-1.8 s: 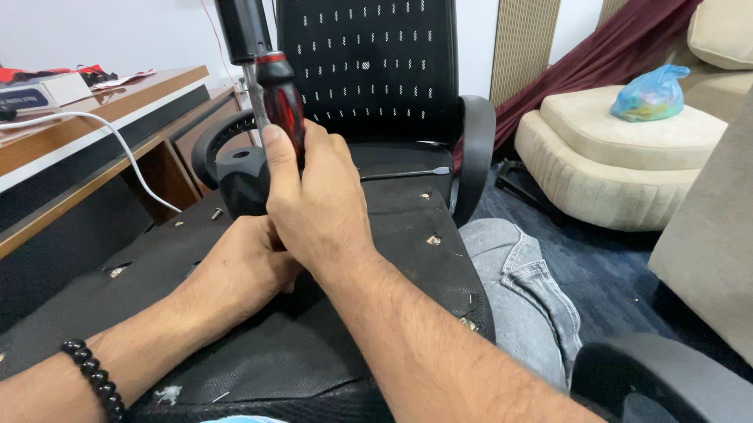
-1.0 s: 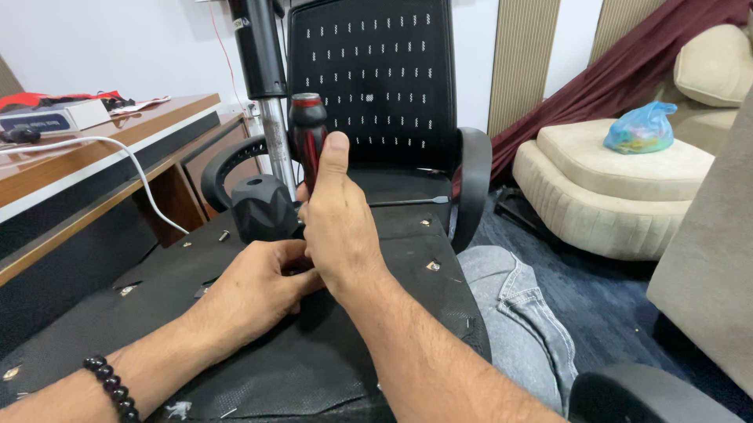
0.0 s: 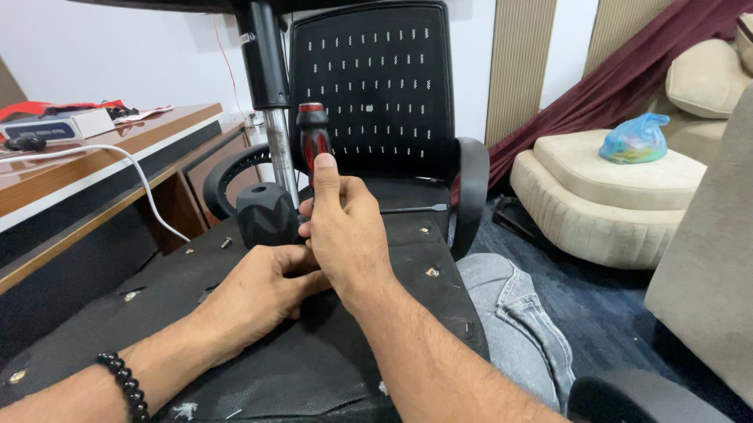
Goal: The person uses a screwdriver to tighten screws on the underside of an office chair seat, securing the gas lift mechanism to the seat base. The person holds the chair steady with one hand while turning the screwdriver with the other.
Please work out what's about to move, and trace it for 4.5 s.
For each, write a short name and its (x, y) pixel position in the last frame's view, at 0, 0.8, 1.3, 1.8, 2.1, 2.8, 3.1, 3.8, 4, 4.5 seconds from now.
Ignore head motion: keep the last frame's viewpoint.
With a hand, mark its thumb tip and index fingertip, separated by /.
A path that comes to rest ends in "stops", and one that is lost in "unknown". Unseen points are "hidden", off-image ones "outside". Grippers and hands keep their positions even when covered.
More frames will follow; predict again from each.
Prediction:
red and black screwdriver: (314, 146) (318, 135) (327, 149) (332, 149) (340, 151) (322, 149) (301, 161) (318, 148) (321, 153) (339, 163)
right hand: (325, 160)/(311, 195) (312, 151)/(320, 182) (345, 154)/(311, 184) (320, 163)/(333, 175) (350, 163)/(337, 173) (326, 164)/(331, 174) (288, 181)/(320, 182) (312, 163)/(321, 180) (341, 158)/(304, 197) (308, 162)/(309, 202)

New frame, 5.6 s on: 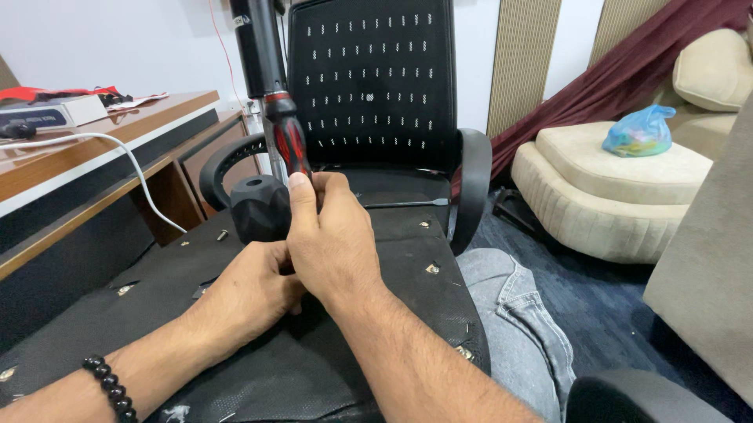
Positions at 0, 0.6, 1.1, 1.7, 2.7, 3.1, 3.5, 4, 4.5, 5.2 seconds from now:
red and black screwdriver: (293, 150) (285, 155) (302, 147) (311, 158) (313, 151) (327, 158) (337, 156) (302, 140) (299, 152) (288, 158)
left hand: (325, 274)/(325, 286) (324, 273)/(321, 290) (328, 273)/(326, 284) (325, 276)/(323, 293) (323, 272)/(322, 285) (338, 269)/(336, 272) (340, 271)/(334, 276) (331, 272)/(322, 287) (330, 271)/(318, 292) (326, 268)/(322, 291)
right hand: (297, 175)/(311, 183) (289, 176)/(308, 186) (309, 171)/(304, 194) (298, 185)/(329, 187) (314, 184)/(327, 183) (319, 189)/(337, 187) (306, 179)/(334, 180) (305, 154)/(296, 175) (285, 172)/(302, 175) (279, 187)/(293, 182)

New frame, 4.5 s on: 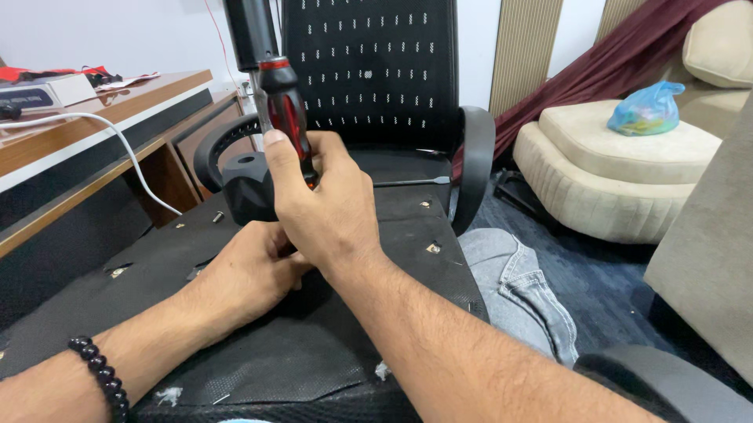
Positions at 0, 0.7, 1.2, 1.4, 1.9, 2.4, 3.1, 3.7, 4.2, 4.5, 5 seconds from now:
red and black screwdriver: (291, 123) (279, 130) (313, 129) (327, 130) (294, 135) (312, 130) (303, 129) (324, 128) (312, 134) (327, 133) (308, 133)
left hand: (328, 250)/(315, 272) (323, 247)/(319, 271) (337, 246)/(332, 257) (336, 247)/(335, 261) (340, 257)/(329, 263) (338, 257)/(331, 263) (338, 257)/(326, 260) (335, 258)/(326, 260) (340, 256)/(332, 258) (336, 258)/(327, 262) (337, 248)/(330, 252)
right hand: (276, 144)/(295, 150) (270, 161)/(285, 157) (286, 160)/(325, 157) (293, 152)/(325, 146) (280, 164)/(317, 160) (301, 161)/(298, 178) (299, 162)/(303, 162) (300, 157)/(303, 165) (286, 164)/(324, 166) (294, 148)/(316, 162) (281, 168)/(325, 171)

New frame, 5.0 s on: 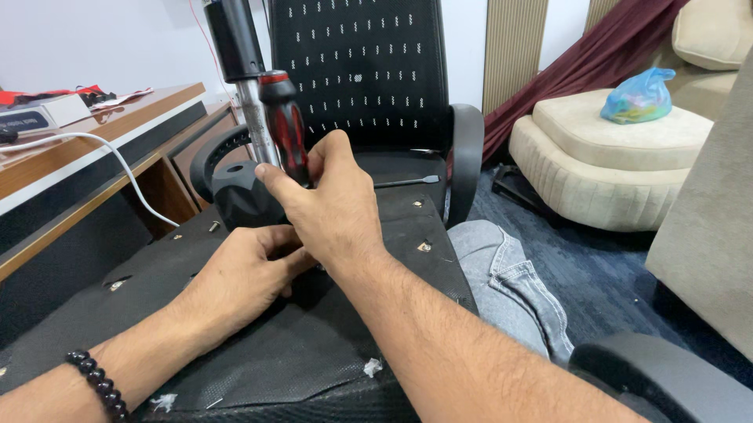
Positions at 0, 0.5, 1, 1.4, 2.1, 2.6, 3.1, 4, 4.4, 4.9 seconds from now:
red and black screwdriver: (289, 139) (265, 139) (269, 141) (271, 146) (286, 139) (279, 131) (271, 143) (269, 136) (274, 143) (281, 144)
left hand: (325, 249)/(320, 254) (320, 246)/(313, 267) (311, 254)/(310, 275) (321, 245)/(318, 260) (321, 246)/(316, 260) (318, 250)/(308, 275) (317, 245)/(309, 264) (314, 245)/(317, 255) stops
right hand: (264, 174)/(309, 175) (265, 167)/(287, 167) (271, 171)/(277, 191) (256, 179)/(301, 182) (268, 166)/(307, 172) (272, 152)/(285, 158) (260, 176)/(297, 160) (275, 170)/(277, 181) (260, 177)/(303, 178) (251, 170)/(298, 168)

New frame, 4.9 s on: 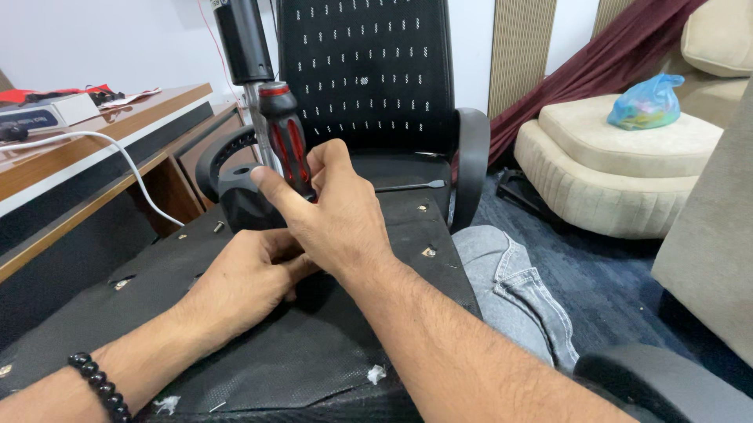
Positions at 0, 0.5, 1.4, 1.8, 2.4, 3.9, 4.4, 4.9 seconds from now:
red and black screwdriver: (291, 148) (285, 144) (231, 150) (192, 109) (175, 155) (135, 172) (146, 177) (155, 168)
upturned black chair seat with gas lift: (287, 335) (287, 335) (289, 326) (291, 332) (257, 327) (293, 293) stops
left hand: (326, 253)/(321, 261) (323, 248)/(320, 252) (242, 261)/(238, 255) (242, 280)/(243, 275) (168, 285)/(180, 277) (169, 286)/(176, 288) (169, 282)/(174, 286) (175, 282)/(186, 288)
right hand: (260, 174)/(306, 172) (269, 170)/(293, 166) (195, 159)/(227, 204) (145, 119)/(196, 187) (138, 163)/(182, 181) (120, 210)/(155, 157) (115, 210)/(158, 168) (145, 200)/(181, 144)

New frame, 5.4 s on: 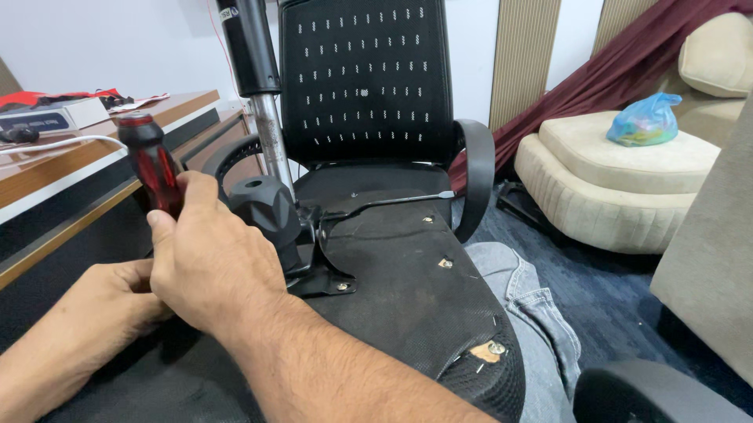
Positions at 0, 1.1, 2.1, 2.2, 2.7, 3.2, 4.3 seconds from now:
red and black screwdriver: (160, 186) (147, 190) (143, 192) (144, 189) (151, 184) (160, 174) (148, 170)
left hand: (184, 300)/(190, 298) (171, 304)/(176, 310) (182, 292)/(190, 290) (182, 289)/(186, 295) (186, 293)/(187, 301) (188, 288)/(196, 284) (179, 284)/(190, 286)
right hand: (154, 217)/(189, 187) (140, 232)/(181, 201) (140, 237)/(186, 207) (143, 236)/(188, 217) (146, 225)/(188, 204) (168, 208)/(184, 208) (158, 216)/(184, 205)

